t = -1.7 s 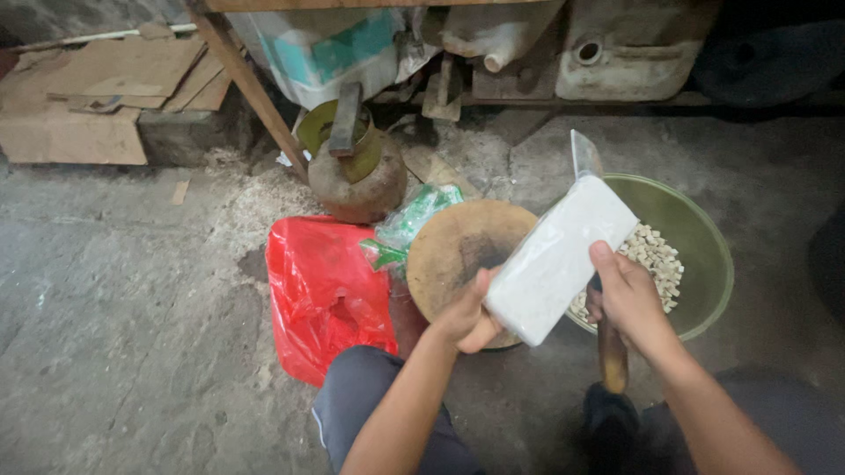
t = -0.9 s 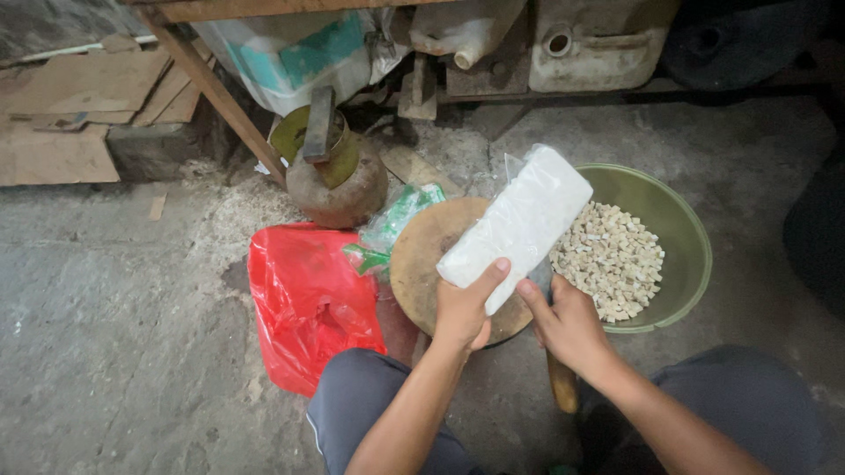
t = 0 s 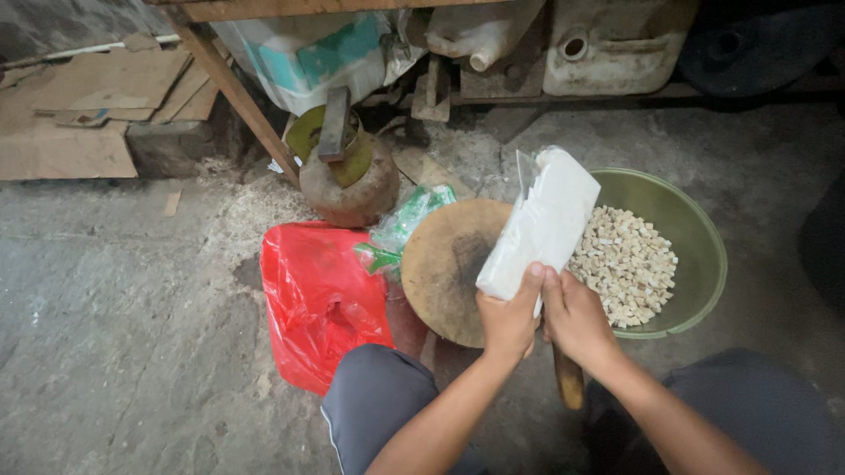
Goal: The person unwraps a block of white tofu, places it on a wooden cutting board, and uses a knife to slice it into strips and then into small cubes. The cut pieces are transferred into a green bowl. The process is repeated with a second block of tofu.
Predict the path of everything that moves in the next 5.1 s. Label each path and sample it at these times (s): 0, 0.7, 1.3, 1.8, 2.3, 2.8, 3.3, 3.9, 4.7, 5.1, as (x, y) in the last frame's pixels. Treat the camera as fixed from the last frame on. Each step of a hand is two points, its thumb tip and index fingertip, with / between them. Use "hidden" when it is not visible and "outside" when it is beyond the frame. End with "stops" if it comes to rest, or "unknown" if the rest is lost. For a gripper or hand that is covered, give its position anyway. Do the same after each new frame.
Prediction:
white tofu block: (540, 230) (525, 222) (422, 237) (385, 245) (472, 263) (458, 257) (440, 296) (473, 287) (464, 289) (460, 285)
knife with wooden handle: (549, 297) (515, 304) (483, 350) (499, 256) (475, 286) (475, 286) (475, 286) (475, 286) (495, 269) (486, 265)
clear plastic wrapper with green print: (540, 230) (525, 222) (421, 237) (379, 246) (465, 252) (451, 311) (513, 281) (629, 153) (377, 197) (400, 215)
left hand: (537, 267)/(528, 252) (495, 244)/(503, 232) (396, 215)/(437, 209) (358, 245)/(393, 221) (467, 249)/(464, 233) (434, 237)/(431, 225) (421, 265)/(454, 247) (484, 265)/(450, 221) (388, 218)/(334, 205) (454, 274)/(428, 275)
right hand: (547, 270)/(543, 295) (513, 319)/(533, 333) (501, 348)/(508, 375) (532, 280)/(527, 252) (494, 224)/(499, 216) (479, 395)/(473, 391) (549, 266)/(532, 276) (654, 196)/(649, 191) (536, 322)/(520, 283) (531, 306)/(513, 279)

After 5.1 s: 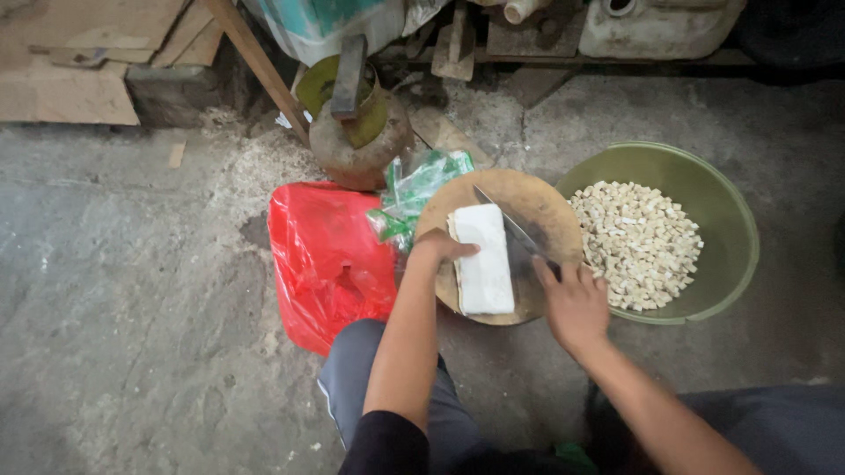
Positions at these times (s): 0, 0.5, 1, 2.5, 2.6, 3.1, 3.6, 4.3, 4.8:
white tofu block: (482, 259) (491, 254) (499, 247) stops
knife with wooden handle: (532, 248) (537, 283) (547, 282) (569, 320) (609, 377) (546, 270) (526, 252) (586, 330) (517, 264)
left hand: (473, 245)/(445, 244) (490, 250)/(474, 257) (496, 267)/(487, 257) (508, 278)/(489, 205) (509, 280)/(488, 207) (517, 279)/(476, 201) (516, 281)/(478, 199) (514, 287)/(474, 206) (508, 291)/(473, 205)
right hand: (557, 285)/(540, 256) (554, 312)/(555, 293) (554, 301)/(565, 286) (590, 379)/(608, 376) (621, 423)/(639, 418) (537, 292)/(554, 288) (529, 282)/(547, 281) (620, 395)/(635, 389) (523, 296)/(543, 296)

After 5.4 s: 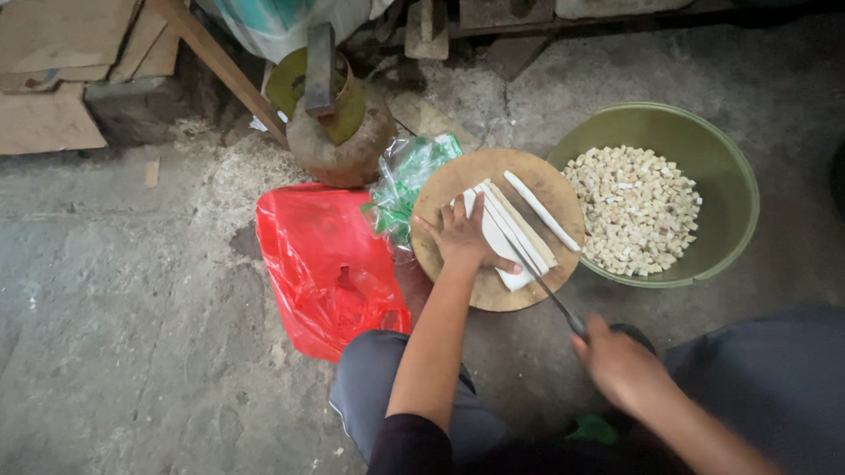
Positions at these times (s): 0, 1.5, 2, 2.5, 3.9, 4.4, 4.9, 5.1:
knife with wooden handle: (551, 294) (559, 317) (557, 281) (510, 256) (559, 200) stops
left hand: (517, 278)/(474, 193) (512, 281)/(473, 199) (514, 280)/(464, 202) (513, 280)/(460, 204) (512, 240)/(468, 219) (490, 217)/(461, 220) stops
right hand: (577, 342)/(596, 339) (583, 361)/(601, 353) (582, 334)/(593, 332) (530, 290)/(545, 283) (579, 237)/(582, 208) (539, 231)/(545, 217) (527, 235)/(526, 222) (525, 230)/(523, 218)

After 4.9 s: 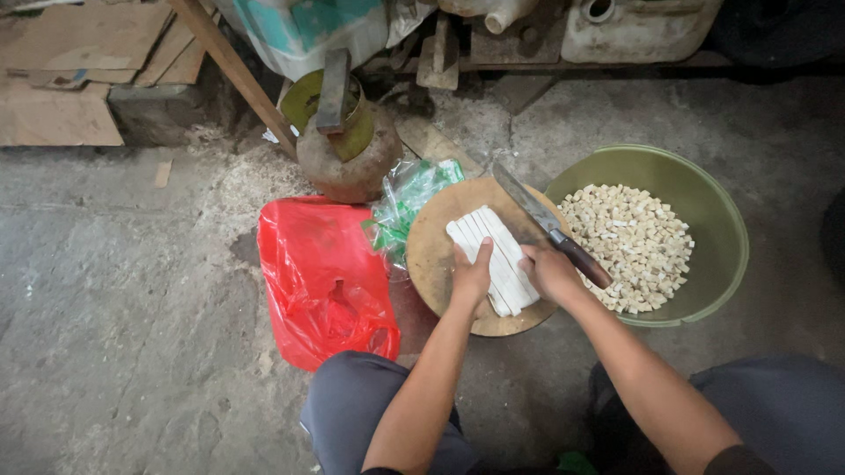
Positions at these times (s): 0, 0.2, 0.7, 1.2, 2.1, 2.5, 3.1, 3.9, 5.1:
white tofu block: (495, 260) (494, 260) (489, 267) (475, 269) (483, 273) stops
knife with wooden handle: (549, 226) (549, 226) (549, 226) (549, 226) (544, 262) stops
left hand: (488, 241)/(461, 242) (487, 240)/(461, 243) (479, 234)/(476, 245) (517, 284)/(470, 230) (534, 290)/(508, 235) (462, 243)/(418, 230) (513, 267)/(485, 230) (523, 278)/(520, 248) (521, 277)/(518, 246)
right hand: (522, 261)/(523, 250) (521, 256)/(519, 245) (506, 290)/(502, 278) (529, 303)/(526, 291) (555, 295)/(564, 279) (555, 293)/(566, 278) (556, 294)/(566, 279) (557, 302)/(553, 274) (561, 304)/(559, 274)

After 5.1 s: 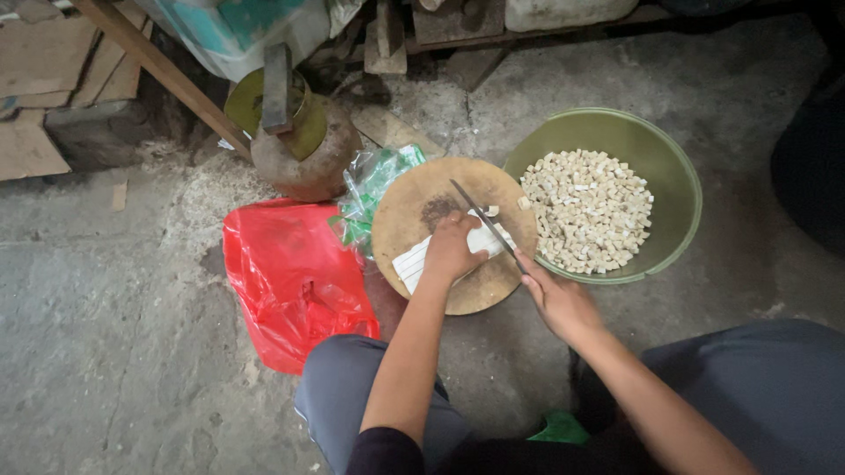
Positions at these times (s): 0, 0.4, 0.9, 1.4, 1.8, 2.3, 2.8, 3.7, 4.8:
knife with wooden handle: (502, 241) (493, 242) (538, 216) (494, 246) (489, 244) (502, 243) (490, 249) (504, 252) (490, 253)
left hand: (485, 256)/(478, 226) (483, 254)/(475, 226) (482, 260)/(473, 230) (477, 260)/(472, 229) (476, 260)/(470, 230) (479, 262)/(467, 234) (480, 261)/(469, 234) (469, 262)/(460, 235) (469, 264)/(455, 235)
right hand: (522, 278)/(517, 248) (514, 279)/(509, 250) (556, 241)/(551, 222) (518, 284)/(512, 254) (505, 283)/(502, 252) (514, 267)/(511, 240) (506, 291)/(503, 261) (522, 287)/(521, 259) (508, 282)/(504, 252)

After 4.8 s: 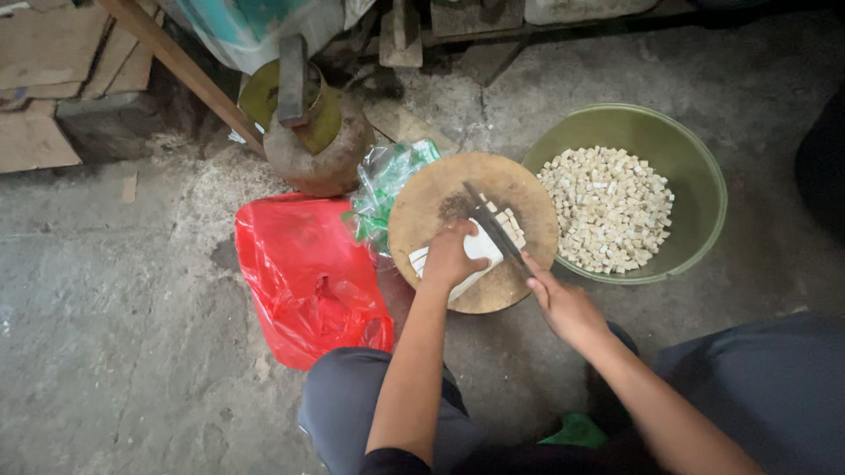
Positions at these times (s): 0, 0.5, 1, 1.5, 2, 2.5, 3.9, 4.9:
white tofu block: (456, 257) (453, 263) (461, 258) (456, 262) (457, 260) (456, 267) (470, 250) (485, 251)
knife with wooden handle: (510, 251) (498, 252) (563, 229) (503, 267) (496, 258) (497, 273) (574, 229) (523, 261)
left hand: (487, 262)/(473, 232) (488, 265)/(476, 237) (492, 271)/(478, 232) (481, 272)/(471, 238) (481, 272)/(469, 238) (478, 273)/(466, 242) (485, 275)/(462, 199) (498, 261)/(489, 228)
right hand: (528, 281)/(524, 251) (510, 290)/(506, 258) (572, 261)/(572, 234) (523, 308)/(518, 274) (517, 290)/(514, 263) (514, 310)/(512, 278) (577, 257)/(581, 230) (541, 296)/(536, 265)

